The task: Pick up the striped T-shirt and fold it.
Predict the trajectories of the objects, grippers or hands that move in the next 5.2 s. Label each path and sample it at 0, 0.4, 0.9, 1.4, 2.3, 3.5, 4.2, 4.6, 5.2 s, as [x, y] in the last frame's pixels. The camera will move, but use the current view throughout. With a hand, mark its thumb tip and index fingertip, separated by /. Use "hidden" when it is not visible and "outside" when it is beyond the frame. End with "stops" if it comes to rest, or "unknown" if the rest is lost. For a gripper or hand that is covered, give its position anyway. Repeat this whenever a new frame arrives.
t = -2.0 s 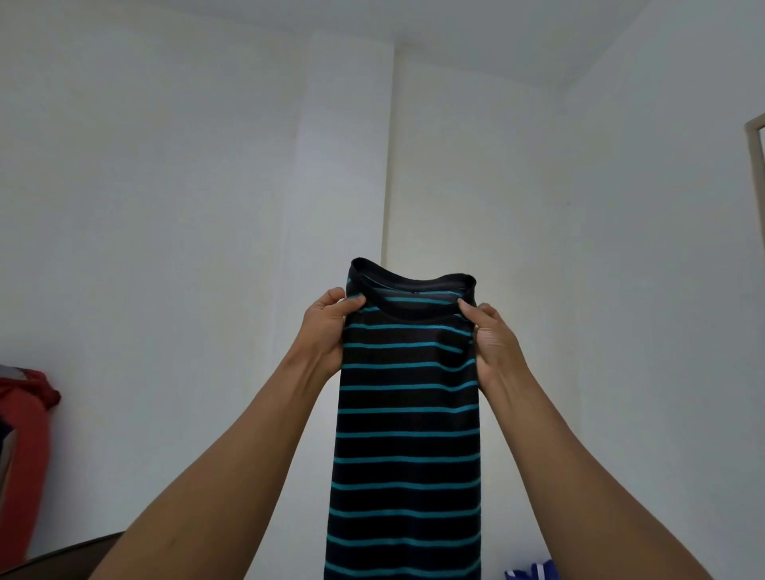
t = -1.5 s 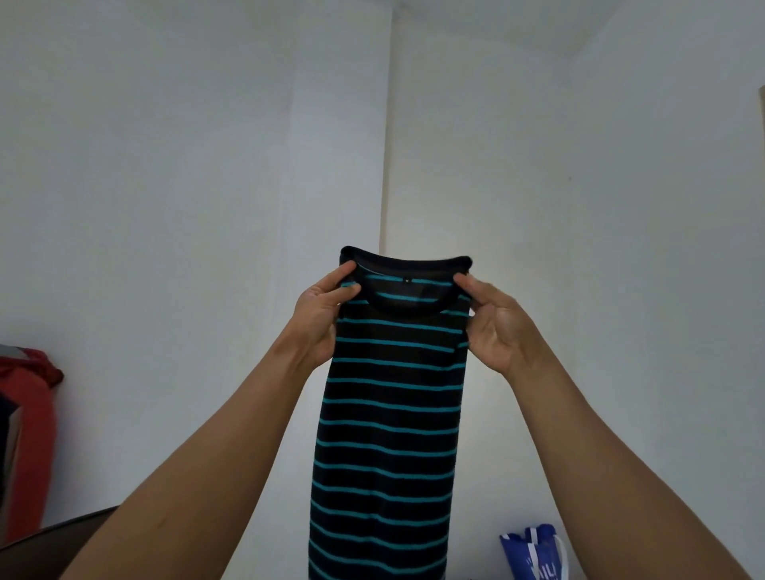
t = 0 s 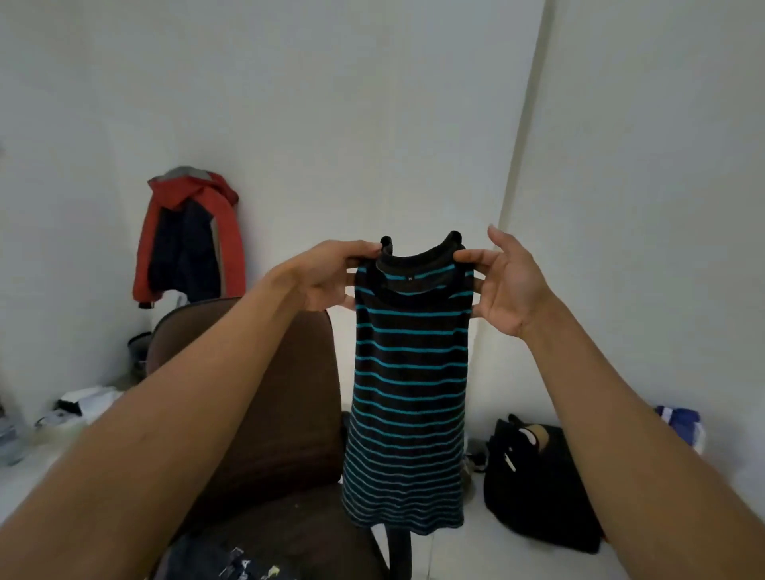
black and teal striped T-shirt: [408, 389] [322, 420] [265, 396] [285, 451] [299, 571] outside outside stops
left hand: [377, 252]/[388, 263] [295, 305]/[302, 318] [252, 326]/[262, 342] [266, 404]/[272, 424] [262, 573]/[267, 559] outside outside outside [259, 567]/[244, 569]
right hand: [481, 234]/[451, 264] [364, 290]/[346, 315] [303, 321]/[289, 341] [312, 396]/[301, 421] [329, 540]/[322, 537] outside outside outside [312, 535]/[324, 536]

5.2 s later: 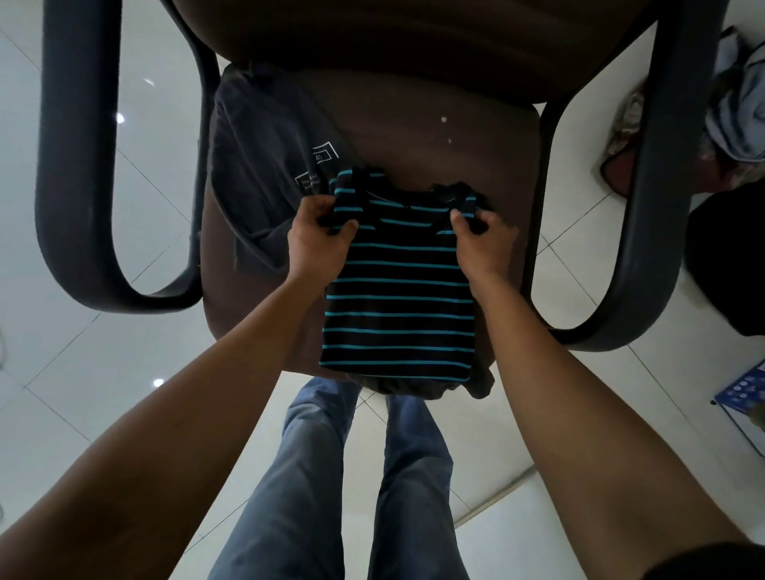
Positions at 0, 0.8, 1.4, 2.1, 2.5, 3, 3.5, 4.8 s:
black and teal striped T-shirt: [400, 285] [401, 280] [400, 260] [405, 256] [403, 268] [402, 270] [400, 276] [409, 295]
left hand: [356, 219]/[334, 203] [341, 217]/[353, 192] [349, 186]/[352, 165] [354, 297]/[356, 287] [342, 337]/[336, 324] [354, 329]/[346, 322] [350, 329]/[345, 321] [372, 308]/[368, 267]
right hand: [455, 209]/[472, 211] [456, 209]/[474, 202] [463, 193]/[474, 183] [453, 295]/[452, 302] [459, 329]/[455, 335] [437, 315]/[472, 284] [431, 319]/[470, 269] [444, 320]/[451, 269]

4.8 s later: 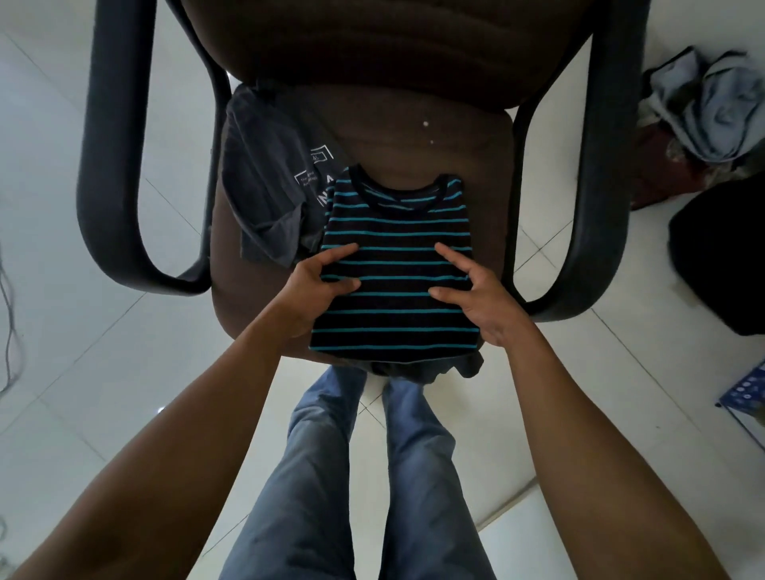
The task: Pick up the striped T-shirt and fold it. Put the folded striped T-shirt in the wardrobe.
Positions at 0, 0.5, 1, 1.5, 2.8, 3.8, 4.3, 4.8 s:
black and teal striped T-shirt: [396, 269] [410, 330] [312, 548] outside hidden outside outside outside
left hand: [362, 281]/[358, 246] [339, 308]/[332, 243] [279, 484]/[314, 380] outside unknown
right hand: [427, 290]/[433, 244] [472, 316]/[483, 234] [404, 563]/[479, 489] outside unknown

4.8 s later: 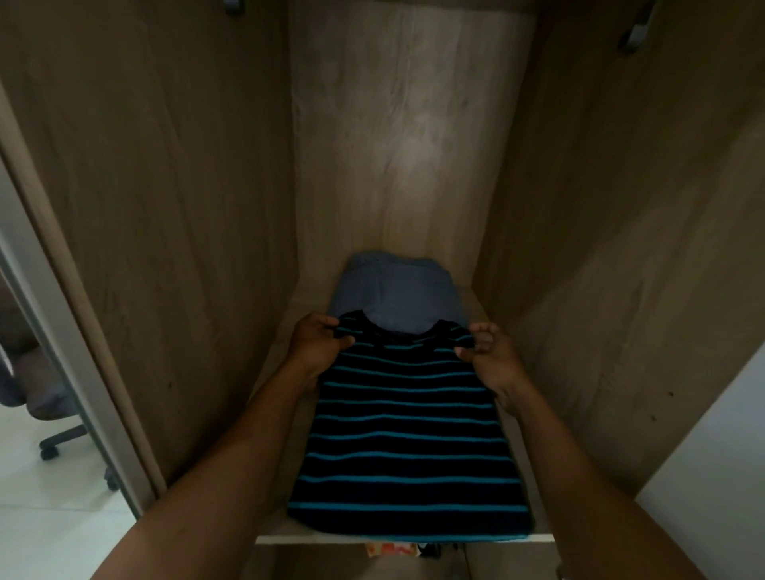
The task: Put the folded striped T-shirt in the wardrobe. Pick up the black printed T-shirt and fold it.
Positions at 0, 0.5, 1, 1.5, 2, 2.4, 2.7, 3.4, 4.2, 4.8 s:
black and teal striped T-shirt: [409, 431] [412, 430] [416, 437] [416, 438] [419, 429] [417, 434] [414, 470] hidden hidden hidden
left hand: [355, 339]/[338, 328] [396, 396]/[384, 352] [413, 413]/[373, 347] [410, 408]/[367, 341] [418, 464]/[385, 394] [419, 469]/[380, 407] outside/[298, 496] unknown
right hand: [454, 350]/[466, 333] [441, 371]/[449, 350] [442, 400]/[453, 369] [418, 386]/[434, 349] [447, 452]/[439, 402] [432, 446]/[437, 405] [397, 507]/[400, 443] unknown

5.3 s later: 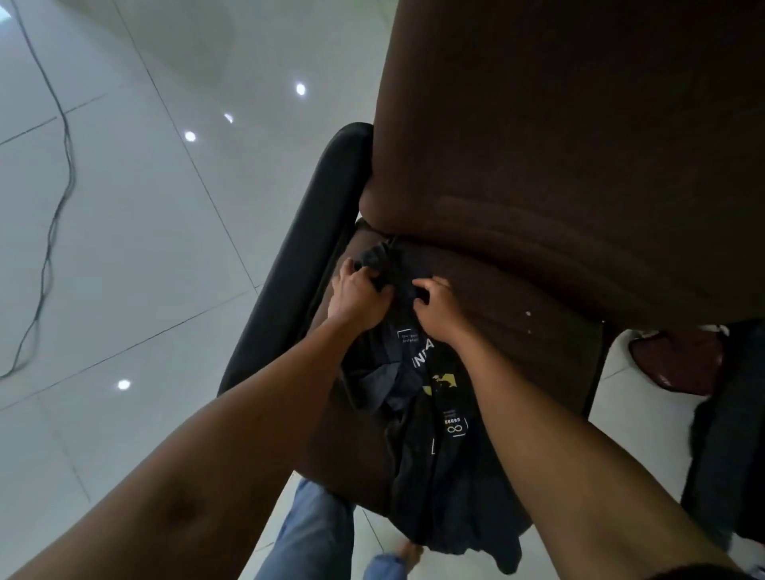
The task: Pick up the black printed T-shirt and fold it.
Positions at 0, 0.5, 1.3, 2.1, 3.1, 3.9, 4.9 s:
black Indonesia print T-shirt: [428, 401] [434, 411] [444, 451] hidden hidden hidden hidden
left hand: [389, 287]/[375, 271] [366, 327]/[378, 311] [389, 397]/[440, 359] unknown
right hand: [418, 298]/[417, 282] [408, 310]/[402, 295] [457, 436]/[436, 407] unknown

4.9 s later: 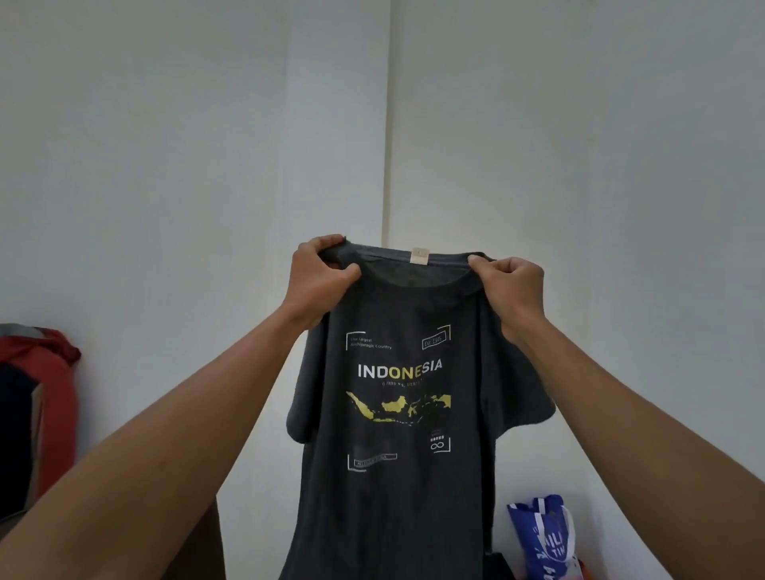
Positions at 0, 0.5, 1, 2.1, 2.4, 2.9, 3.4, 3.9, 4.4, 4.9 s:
black Indonesia print T-shirt: [403, 407] [419, 405] [427, 416] [371, 473] [345, 524] outside outside outside outside outside
left hand: [355, 266]/[343, 240] [368, 257]/[351, 223] [368, 258]/[370, 241] [329, 324]/[336, 301] [315, 365]/[318, 367] [204, 445]/[212, 451] [100, 511]/[110, 535] outside outside outside
right hand: [470, 255]/[483, 274] [469, 262]/[487, 240] [465, 252]/[471, 238] [436, 294]/[415, 301] [384, 333]/[366, 343] [282, 410]/[267, 427] [189, 473]/[170, 499] outside outside outside

